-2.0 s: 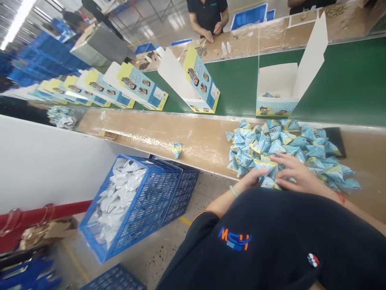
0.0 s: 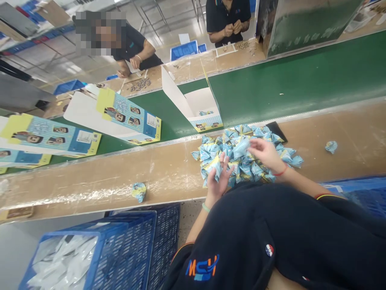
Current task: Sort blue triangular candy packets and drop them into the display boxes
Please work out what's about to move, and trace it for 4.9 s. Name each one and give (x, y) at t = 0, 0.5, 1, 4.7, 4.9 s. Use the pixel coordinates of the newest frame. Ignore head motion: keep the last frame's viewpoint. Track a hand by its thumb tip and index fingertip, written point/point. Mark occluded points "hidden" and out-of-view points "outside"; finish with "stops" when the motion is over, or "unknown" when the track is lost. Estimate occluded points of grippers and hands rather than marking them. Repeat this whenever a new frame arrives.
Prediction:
blue triangular candy packet: (241, 148) (257, 136) hidden hidden hidden
blue triangular candy packet: (213, 168) (213, 169) (239, 175) hidden hidden
left hand: (216, 167)/(222, 164) (215, 167)/(221, 166) (247, 182)/(243, 172) (205, 142)/(196, 134) (218, 149)/(213, 142)
right hand: (246, 150)/(245, 146) (261, 136)/(260, 133) (240, 172)/(244, 173) unknown

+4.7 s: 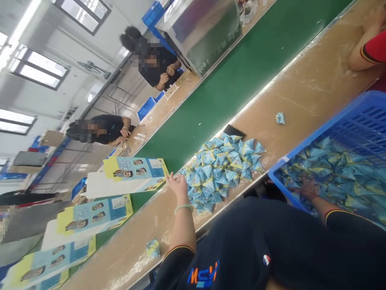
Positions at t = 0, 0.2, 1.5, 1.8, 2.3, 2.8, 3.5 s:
handful of blue candy packets: hidden hidden hidden (321, 171) (254, 180) (229, 190) (198, 202)
left hand: (182, 175)/(172, 172) (193, 175)/(187, 171) (238, 160)/(237, 158) (260, 161)/(260, 155) (239, 167)/(261, 162) unknown

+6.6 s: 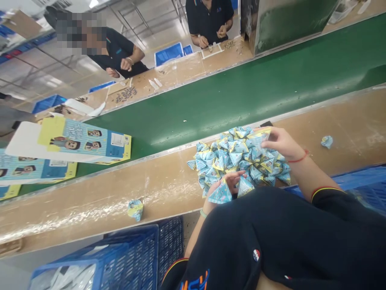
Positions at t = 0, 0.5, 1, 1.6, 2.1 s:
handful of blue candy packets: (230, 190) (231, 190) (223, 194) (214, 187) (218, 176)
blue triangular candy packet: (245, 186) (244, 187) (247, 182) (257, 138) hidden
left hand: (222, 180)/(236, 176) (222, 180)/(234, 183) (218, 181)/(223, 188) (211, 176)/(218, 183) (212, 170)/(218, 171)
right hand: (256, 148)/(251, 136) (254, 140)/(257, 128) (245, 184)/(239, 173) (251, 145)/(250, 138) (227, 180)/(221, 161)

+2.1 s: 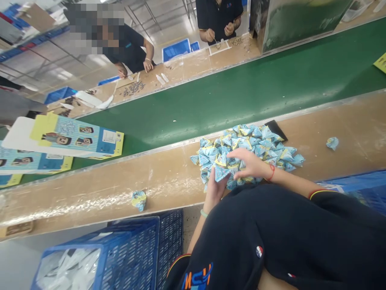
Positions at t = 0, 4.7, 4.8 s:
left hand: (215, 166)/(221, 167) (273, 195)/(267, 193) (273, 195)/(267, 193)
right hand: (229, 176)/(224, 158) (286, 201)/(280, 194) (285, 199)/(279, 194)

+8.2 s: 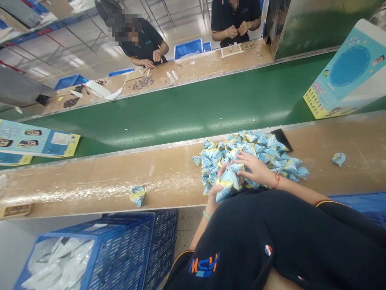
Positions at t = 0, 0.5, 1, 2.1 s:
right hand: (237, 172)/(232, 160) (264, 144)/(253, 136) (242, 162)/(243, 159) (239, 185)/(234, 177)

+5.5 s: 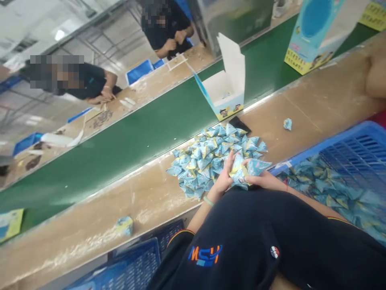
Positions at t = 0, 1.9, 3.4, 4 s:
handful of blue candy packets: (246, 170) (202, 184) stops
blue triangular candy packet: hidden hidden (221, 153) (219, 164)
left hand: (237, 178)/(235, 151) (190, 189)/(199, 160) (189, 186)/(205, 182) (191, 184)/(209, 177)
right hand: (242, 178)/(237, 164) (198, 179)/(197, 169) (218, 145)/(225, 149) (215, 157)/(224, 158)

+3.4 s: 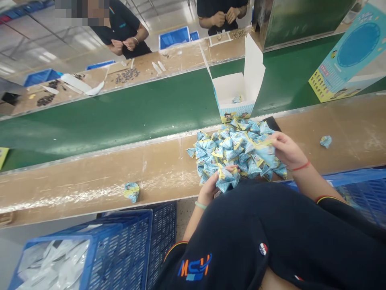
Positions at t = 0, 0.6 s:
blue triangular candy packet: (265, 151) (250, 160)
right hand: (268, 142)/(266, 148) (250, 152)/(255, 155)

